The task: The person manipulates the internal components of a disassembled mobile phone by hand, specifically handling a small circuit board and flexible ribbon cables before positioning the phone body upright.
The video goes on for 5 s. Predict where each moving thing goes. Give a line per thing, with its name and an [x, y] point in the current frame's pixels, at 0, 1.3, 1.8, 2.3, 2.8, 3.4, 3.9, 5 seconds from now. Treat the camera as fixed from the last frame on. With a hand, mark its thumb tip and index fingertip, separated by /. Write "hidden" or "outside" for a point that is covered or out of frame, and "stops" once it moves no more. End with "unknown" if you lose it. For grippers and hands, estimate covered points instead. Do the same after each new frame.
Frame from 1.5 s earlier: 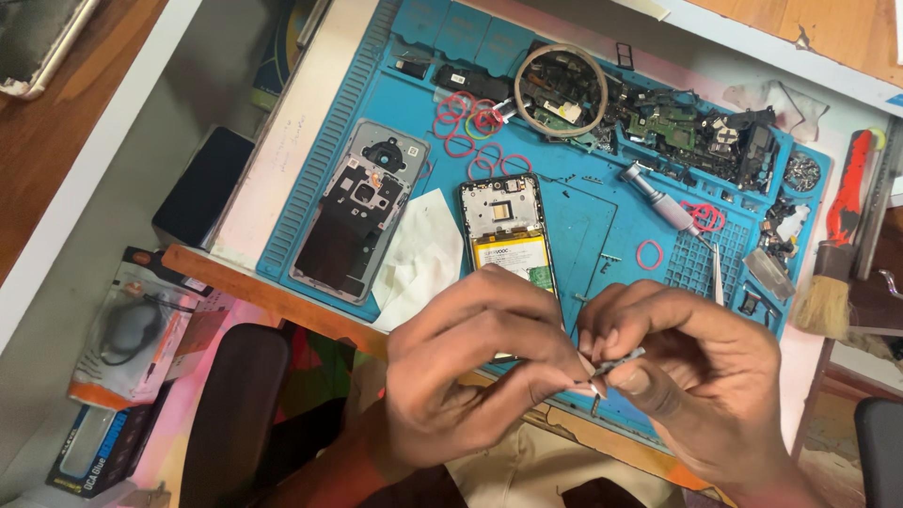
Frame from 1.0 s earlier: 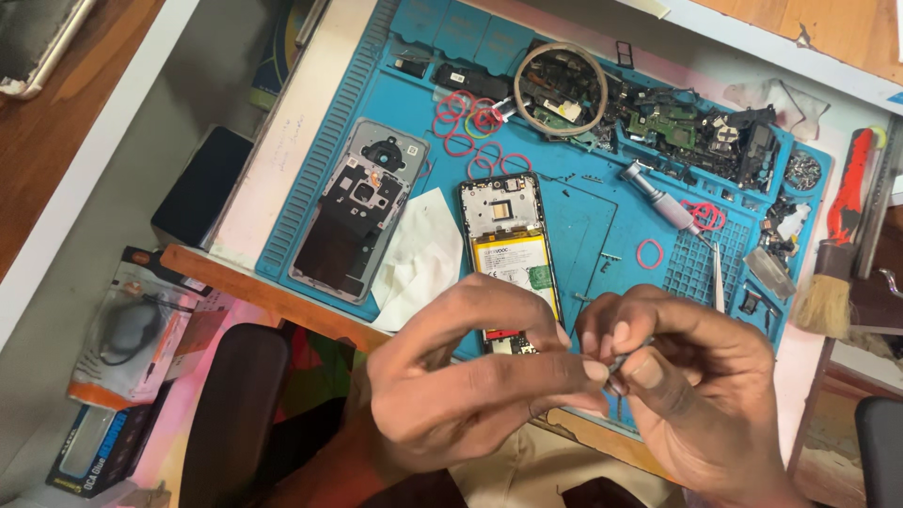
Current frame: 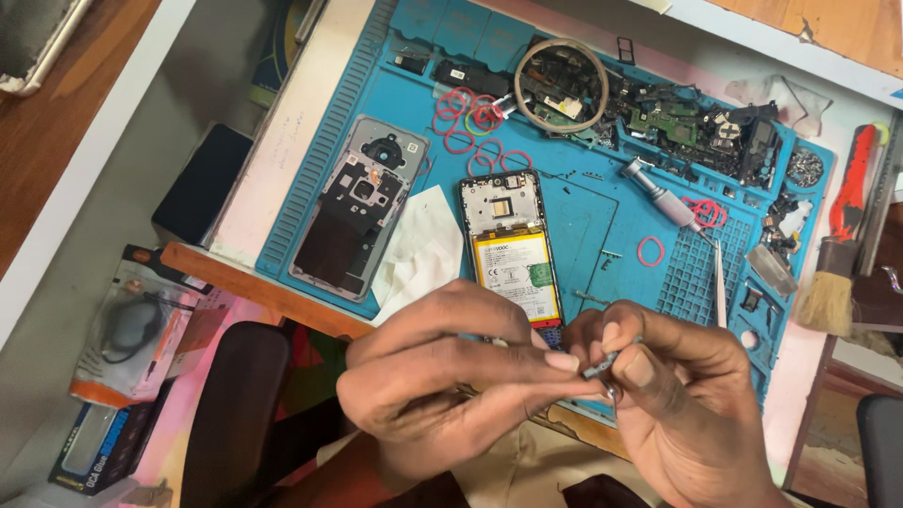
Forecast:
thin gray phone button strip with flex cable: [610, 361] [614, 372] [606, 347] [605, 351] [602, 353] [597, 362] [592, 370] [607, 389]
left hand: [576, 394]/[553, 354] [554, 404]/[570, 362] [551, 351]/[578, 319] [554, 361]/[579, 339] [559, 377]/[569, 346] [551, 379]/[568, 353] [564, 377]/[542, 328] [551, 391]/[582, 412]
right hand: [633, 362]/[606, 344] [613, 371]/[621, 348] [625, 357]/[613, 329] [597, 367]/[591, 342] [597, 375]/[586, 347] [600, 369]/[586, 348] [607, 365]/[602, 342] [605, 404]/[592, 355]

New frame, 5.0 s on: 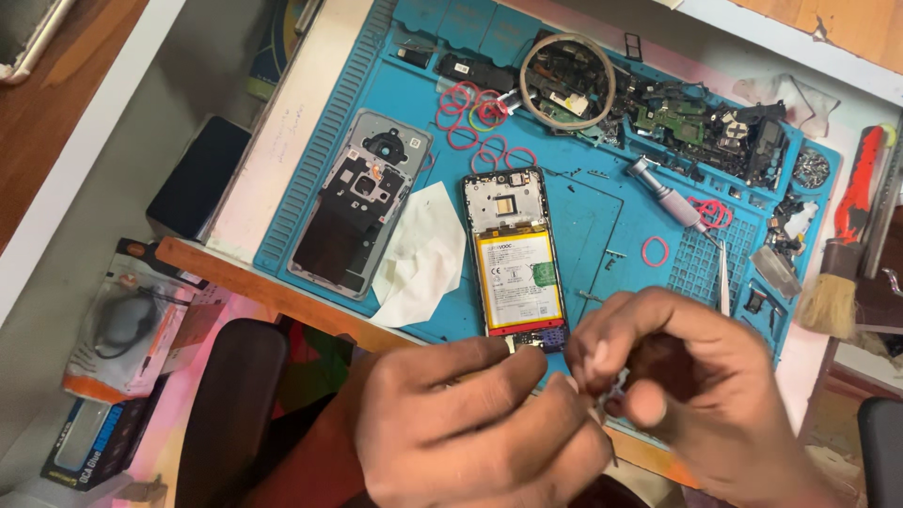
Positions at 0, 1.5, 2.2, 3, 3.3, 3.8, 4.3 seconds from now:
thin gray phone button strip with flex cable: [617, 388] [647, 374] [651, 370] [658, 384] stops
left hand: [562, 390]/[596, 412] [551, 436]/[565, 439] [588, 434]/[584, 370] [645, 415]/[619, 382] [629, 411]/[601, 376] [642, 404]/[612, 374] [645, 402]/[619, 373]
right hand: [615, 403]/[601, 354] [647, 409]/[631, 394] [667, 373]/[660, 354] [675, 380]/[674, 360] [677, 386]/[662, 351] [663, 375]/[664, 352] [662, 372]/[668, 351]

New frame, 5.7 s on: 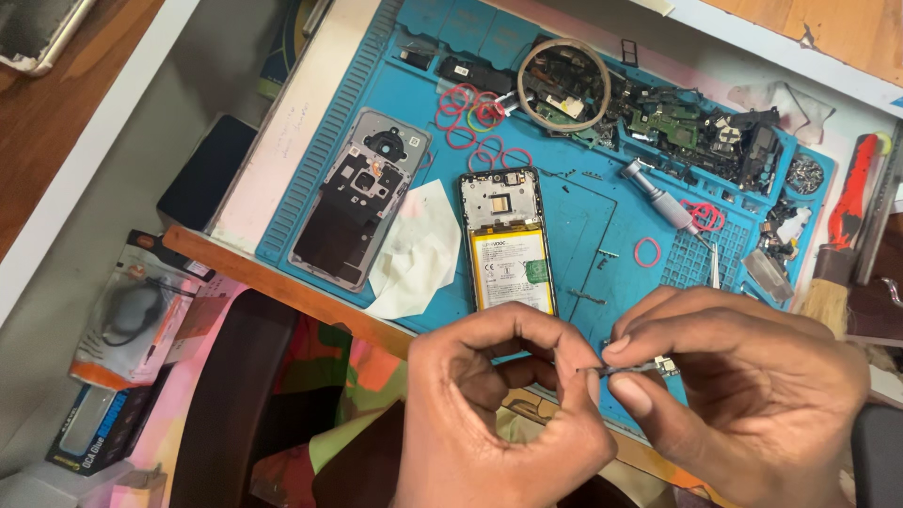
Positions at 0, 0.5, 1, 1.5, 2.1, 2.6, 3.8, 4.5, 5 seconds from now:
thin gray phone button strip with flex cable: [629, 370] [633, 373] [665, 399] [665, 404] [656, 395] [663, 392] [648, 411] [647, 409] [649, 403]
left hand: [596, 376]/[591, 374] [557, 368]/[582, 352] [590, 431]/[596, 436] [625, 449]/[602, 424] [640, 451]/[606, 432] [647, 480]/[601, 434] [614, 463]/[602, 442] [587, 406]/[579, 414] [606, 407]/[588, 406]
right hand: [616, 381]/[623, 343] [641, 384]/[642, 354] [657, 416]/[666, 388] [660, 413]/[669, 380] [648, 396]/[663, 372] [656, 392]/[670, 367] [650, 411]/[657, 383] [649, 416]/[662, 384] [657, 408]/[662, 387]

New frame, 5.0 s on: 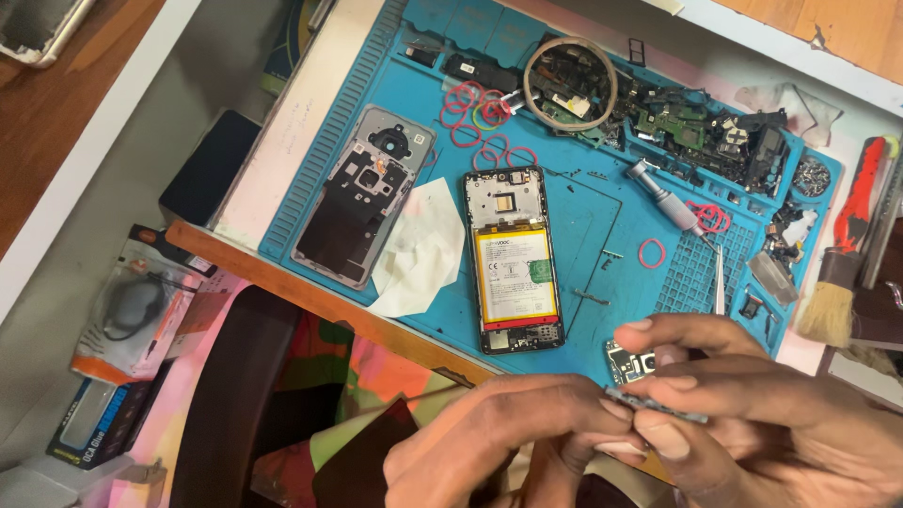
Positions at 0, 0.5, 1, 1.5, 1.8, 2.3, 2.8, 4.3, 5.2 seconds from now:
thin gray phone button strip with flex cable: [656, 406] [666, 394] [661, 376] [656, 374] [655, 373] [655, 368] [658, 363] [661, 364] [656, 358]
left hand: [613, 410]/[595, 409] [628, 391]/[632, 396] [643, 393]/[639, 383] [642, 399]/[631, 387] [638, 390]/[632, 384] [634, 387]/[634, 390] [627, 416]/[634, 406] [626, 429]/[641, 397] [605, 415]/[623, 383]
right hand: [663, 411]/[668, 390] [666, 402]/[671, 383] [661, 390]/[666, 371] [660, 397]/[660, 373] [661, 392]/[660, 373] [677, 381]/[669, 360] [678, 375]/[666, 354] [678, 379]/[671, 359] [669, 373]/[664, 348]

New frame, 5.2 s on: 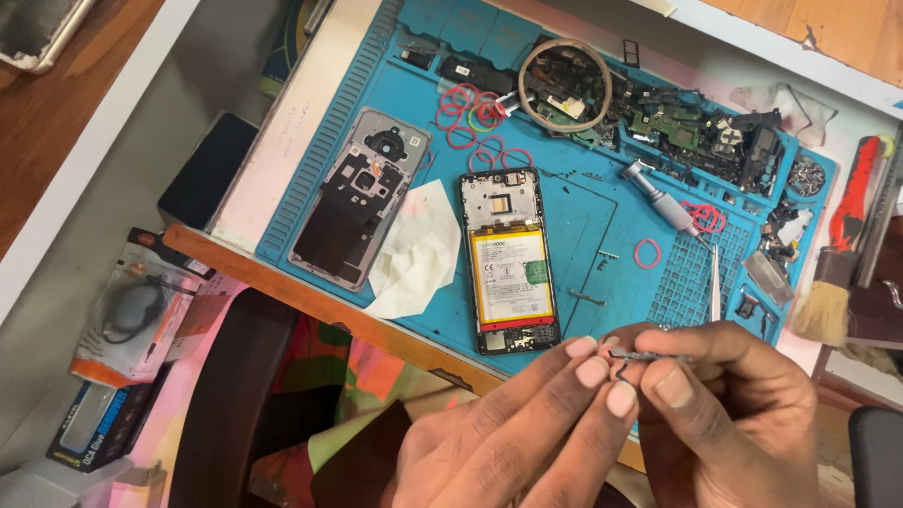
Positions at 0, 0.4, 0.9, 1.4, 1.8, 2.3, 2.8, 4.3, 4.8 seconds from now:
thin gray phone button strip with flex cable: [649, 357] [644, 358] [634, 360] [629, 342] [618, 323] [638, 292] [644, 298] [650, 321] [643, 319]
left hand: [597, 414]/[612, 381] [606, 401]/[616, 374] [606, 401]/[617, 381] [624, 405]/[622, 371] [630, 385]/[625, 347] [595, 340]/[634, 307] [606, 331]/[640, 332] [587, 389]/[624, 369] [643, 369]/[651, 359]
right hand: [665, 372]/[660, 347] [662, 375]/[653, 351] [655, 374]/[642, 353] [652, 355]/[634, 334] [654, 333]/[631, 312] [661, 300]/[632, 281] [672, 306]/[640, 290] [681, 322]/[646, 304] [674, 328]/[641, 310]

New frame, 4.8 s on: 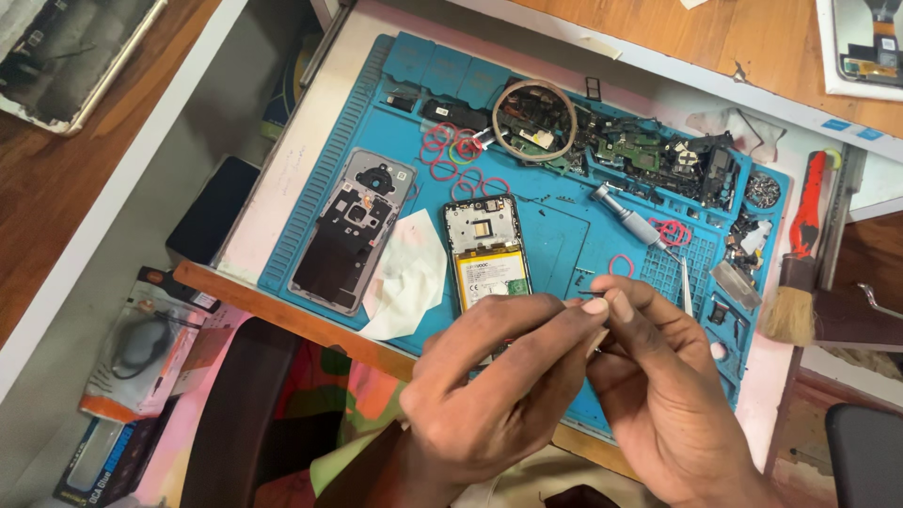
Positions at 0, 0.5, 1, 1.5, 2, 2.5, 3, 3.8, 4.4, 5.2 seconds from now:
thin gray phone button strip with flex cable: [594, 295] [587, 282] [578, 285] [576, 290] [577, 289] [575, 288] [575, 286] [588, 290] [597, 334] [583, 338]
left hand: [587, 325]/[583, 307] [561, 326]/[581, 288] [556, 345]/[568, 304] [560, 346]/[565, 310] [548, 347]/[571, 306] [542, 352]/[557, 319] [562, 324]/[563, 294] [549, 312]/[541, 295] [537, 340]/[546, 309] [528, 339]/[534, 321]
right hand: [628, 308]/[602, 296] [622, 301]/[599, 283] [613, 305]/[595, 283] [608, 309]/[596, 286] [612, 308]/[596, 284] [606, 310]/[595, 285] [609, 308]/[597, 283] [618, 305]/[603, 285] [608, 351]/[608, 325] [587, 353]/[600, 313]

